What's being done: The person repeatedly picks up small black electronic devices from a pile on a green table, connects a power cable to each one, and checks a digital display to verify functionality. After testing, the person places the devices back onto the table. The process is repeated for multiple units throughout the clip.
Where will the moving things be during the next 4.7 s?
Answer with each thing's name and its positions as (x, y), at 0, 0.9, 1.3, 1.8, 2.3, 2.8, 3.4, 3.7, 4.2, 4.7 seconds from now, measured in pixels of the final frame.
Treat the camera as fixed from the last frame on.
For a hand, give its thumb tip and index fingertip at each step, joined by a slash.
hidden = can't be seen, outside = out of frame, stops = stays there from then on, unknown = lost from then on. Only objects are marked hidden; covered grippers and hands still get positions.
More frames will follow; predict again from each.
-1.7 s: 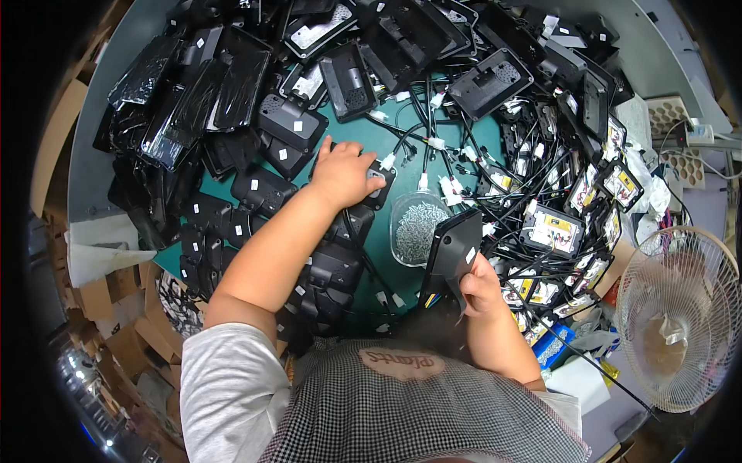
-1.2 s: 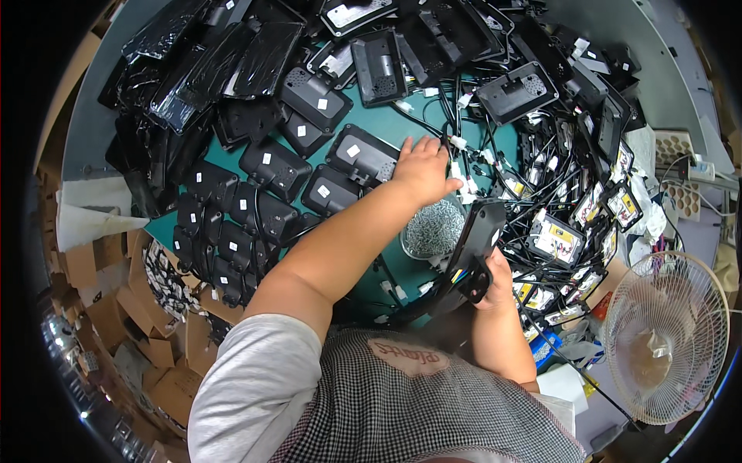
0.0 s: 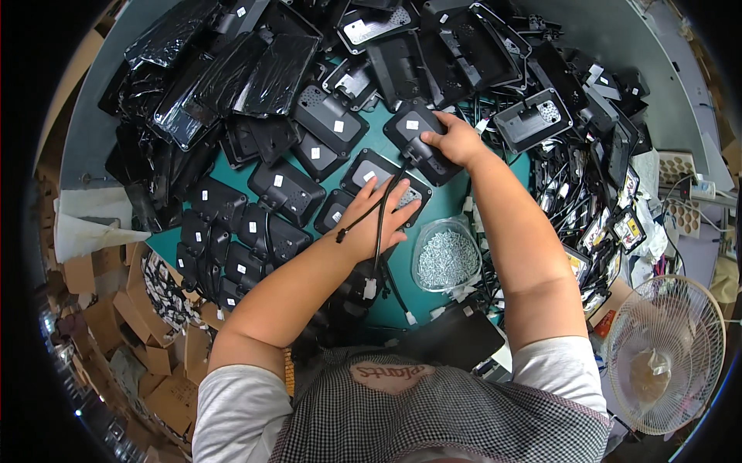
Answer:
black assembled display unit with cables: (422, 141) (403, 150) (409, 145) (422, 158) stops
digital display module with cables: (574, 265) (574, 265) (574, 265) (562, 262) (619, 290) outside (432, 404) (466, 365) (498, 330) (488, 330)
glossy dark front cover with film: (278, 75) (278, 75) (278, 75) (278, 75) (278, 75) (278, 75) (278, 75) (278, 75) (286, 43) (331, 123)
left hand: (402, 238)/(418, 203) (304, 211)/(297, 189) (411, 218)/(413, 174) (423, 204)/(427, 167) (429, 283)/(439, 249) outside (376, 376)/(385, 369) (423, 325)/(424, 318) (310, 80)/(264, 53) (290, 128)/(314, 126)
right hand: (421, 140)/(428, 118) (417, 153)/(425, 141) (419, 164)/(413, 148) (560, 257)/(573, 253) (619, 296)/(620, 286) (474, 433)/(457, 417) (521, 387)/(490, 345) (480, 373)/(484, 338) (512, 352)/(517, 307) (507, 339)/(513, 305)

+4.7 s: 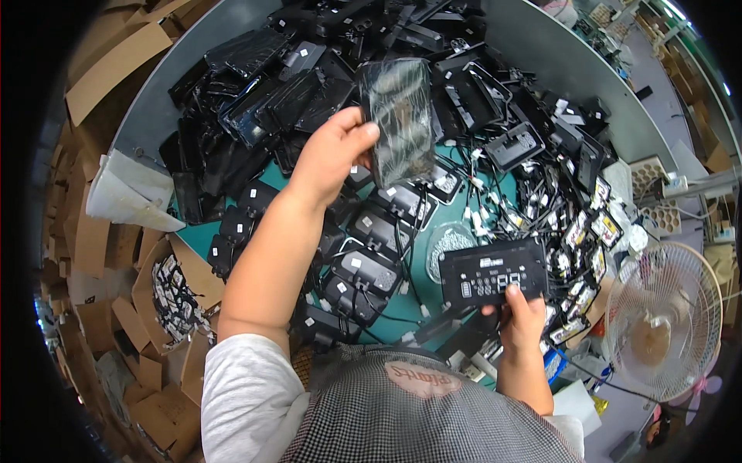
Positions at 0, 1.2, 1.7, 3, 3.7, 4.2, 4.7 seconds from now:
digital display module with cables: (493, 274) (451, 354) (457, 353) (434, 336) hidden hidden hidden
glossy dark front cover with film: (398, 122) (447, 354) (456, 353) (430, 335) (404, 265) (410, 275) (422, 279)
black plastic back housing: (413, 121) (413, 121) (413, 121) (413, 121) (413, 121) (407, 119) (439, 151)
left hand: (374, 122)/(383, 126) (420, 377)/(435, 324) (427, 379)/(442, 328) (423, 381)/(427, 303) (398, 299)/(387, 239) (404, 308)/(395, 247) (418, 312)/(401, 246)
right hand: (509, 286)/(510, 264) (444, 379)/(439, 359) (466, 360)/(452, 344) (470, 343)/(475, 289) (463, 228)/(466, 216) (420, 116)/(433, 102) (456, 162)/(487, 133)

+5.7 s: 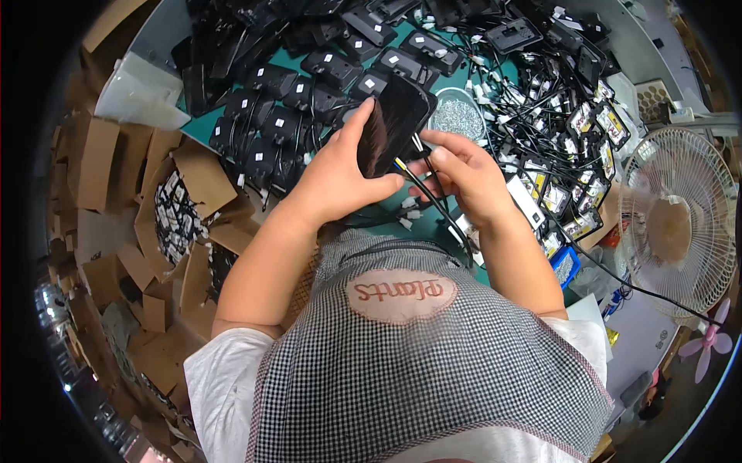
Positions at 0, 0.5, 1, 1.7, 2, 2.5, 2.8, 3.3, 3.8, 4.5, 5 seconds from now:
glossy dark front cover with film: (394, 125) (402, 135) (400, 134) (410, 143) (429, 177) (431, 179) (435, 176) (437, 179) hidden hidden hidden
black plastic back housing: hidden hidden hidden (447, 153) (463, 181) (453, 184) (448, 185) (441, 186) (430, 146) (341, 201) (309, 226)
left hand: (394, 187)/(368, 105) (405, 195)/(372, 114) (405, 191)/(371, 116) (399, 202)/(384, 113) (415, 236)/(412, 139) (422, 253)/(415, 147) (420, 221)/(416, 169) (420, 205)/(405, 181) (423, 190)/(421, 171) (321, 198)/(323, 187) (284, 218)/(288, 209)
right hand: (429, 151)/(419, 137) (422, 172)/(426, 163) (421, 182)/(422, 171) (430, 186)/(448, 133) (458, 230)/(458, 108) (448, 182)/(444, 113) (493, 125)/(459, 126) (457, 134)/(471, 146) (439, 151)/(438, 136) (370, 225)/(369, 208) (401, 226)/(400, 211)

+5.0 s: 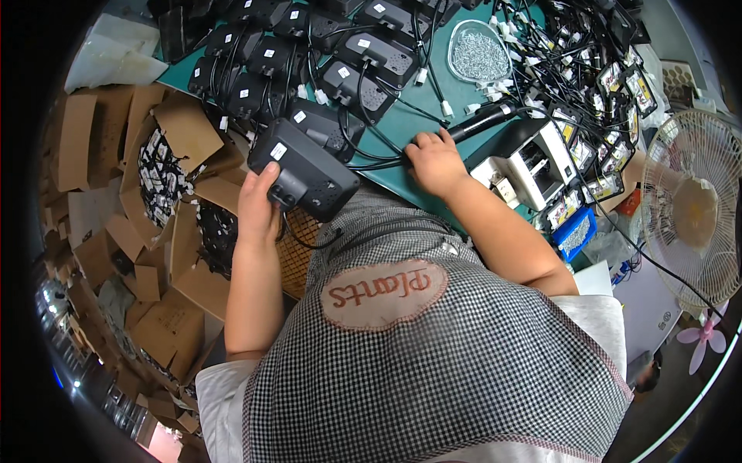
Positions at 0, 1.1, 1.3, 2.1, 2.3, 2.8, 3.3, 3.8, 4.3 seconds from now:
black plastic back housing: (304, 170) (409, 143) (403, 136) (412, 124) (412, 123) (414, 116) (421, 119) stops
black electric screwdriver: (475, 125) (491, 131) stops
left hand: (273, 162)/(277, 151) (391, 122)/(388, 134) (390, 114)/(387, 123) (403, 123)/(401, 148) (404, 126)/(402, 153) (403, 125)/(395, 126) (403, 147)/(415, 125) (390, 152)/(409, 126) (385, 156)/(405, 128)
right hand: (411, 170)/(411, 153) (431, 192)/(433, 173) (432, 177)/(436, 147) (421, 171)/(422, 127) (427, 161)/(421, 125) (424, 141)/(411, 117) (460, 135)/(460, 114) (614, 141)/(619, 143) (610, 113)/(623, 125)

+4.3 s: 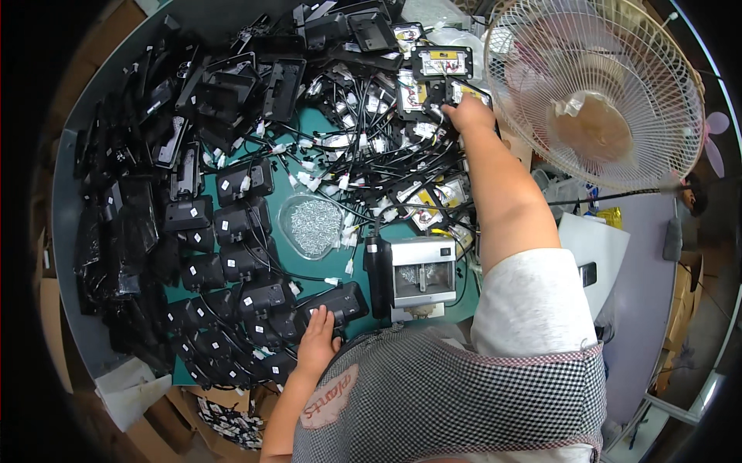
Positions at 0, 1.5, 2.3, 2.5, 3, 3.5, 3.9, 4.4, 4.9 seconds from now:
digital display module with cables: (468, 95) (426, 186) (385, 201) (371, 197) (363, 209) (375, 211) (351, 213) (333, 219) (323, 227)
glossy dark front cover with film: hidden (122, 258) (129, 208) (134, 205) (137, 206) (136, 201) (141, 201) (139, 204) (185, 242)
left hand: (337, 340)/(329, 313) (341, 325)/(339, 302) (162, 216)/(140, 223) (168, 217)/(144, 224) (165, 221)/(149, 224) (173, 213)/(141, 218) (163, 214)/(136, 219) (161, 237)/(143, 231) (166, 248)/(173, 235)
right hand: (444, 109)/(464, 99) (458, 197)/(427, 181) (397, 201)/(394, 178) (386, 198)/(380, 177) (384, 206)/(374, 191) (397, 209)/(388, 197) (377, 212)/(366, 201) (357, 217)/(346, 206) (346, 226)/(337, 211)

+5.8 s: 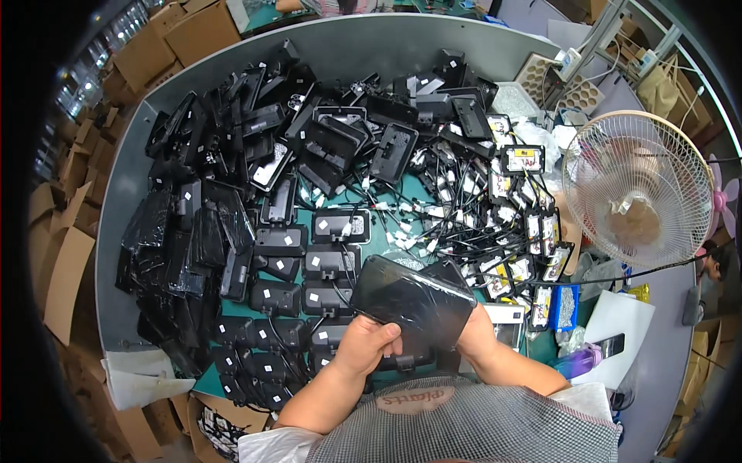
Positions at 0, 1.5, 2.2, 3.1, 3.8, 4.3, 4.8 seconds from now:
digital display module with cables: (448, 278) (436, 321) (432, 324) hidden (409, 330) (408, 351) (401, 350)
glossy dark front cover with film: (412, 301) (428, 318) (427, 323) (420, 320) (406, 320) (405, 331) (402, 328)
left hand: (396, 324)/(403, 322) (426, 357)/(399, 297) (429, 361)/(407, 305) (370, 334)/(384, 323) (383, 337)/(370, 306) (406, 338)/(398, 330) (393, 334)/(385, 328)
right hand: (432, 317)/(429, 300) (429, 341)/(423, 324) (433, 355)/(422, 330) (461, 304)/(437, 309) (437, 317)/(438, 311) (413, 339)/(422, 334) (419, 334)/(416, 328)

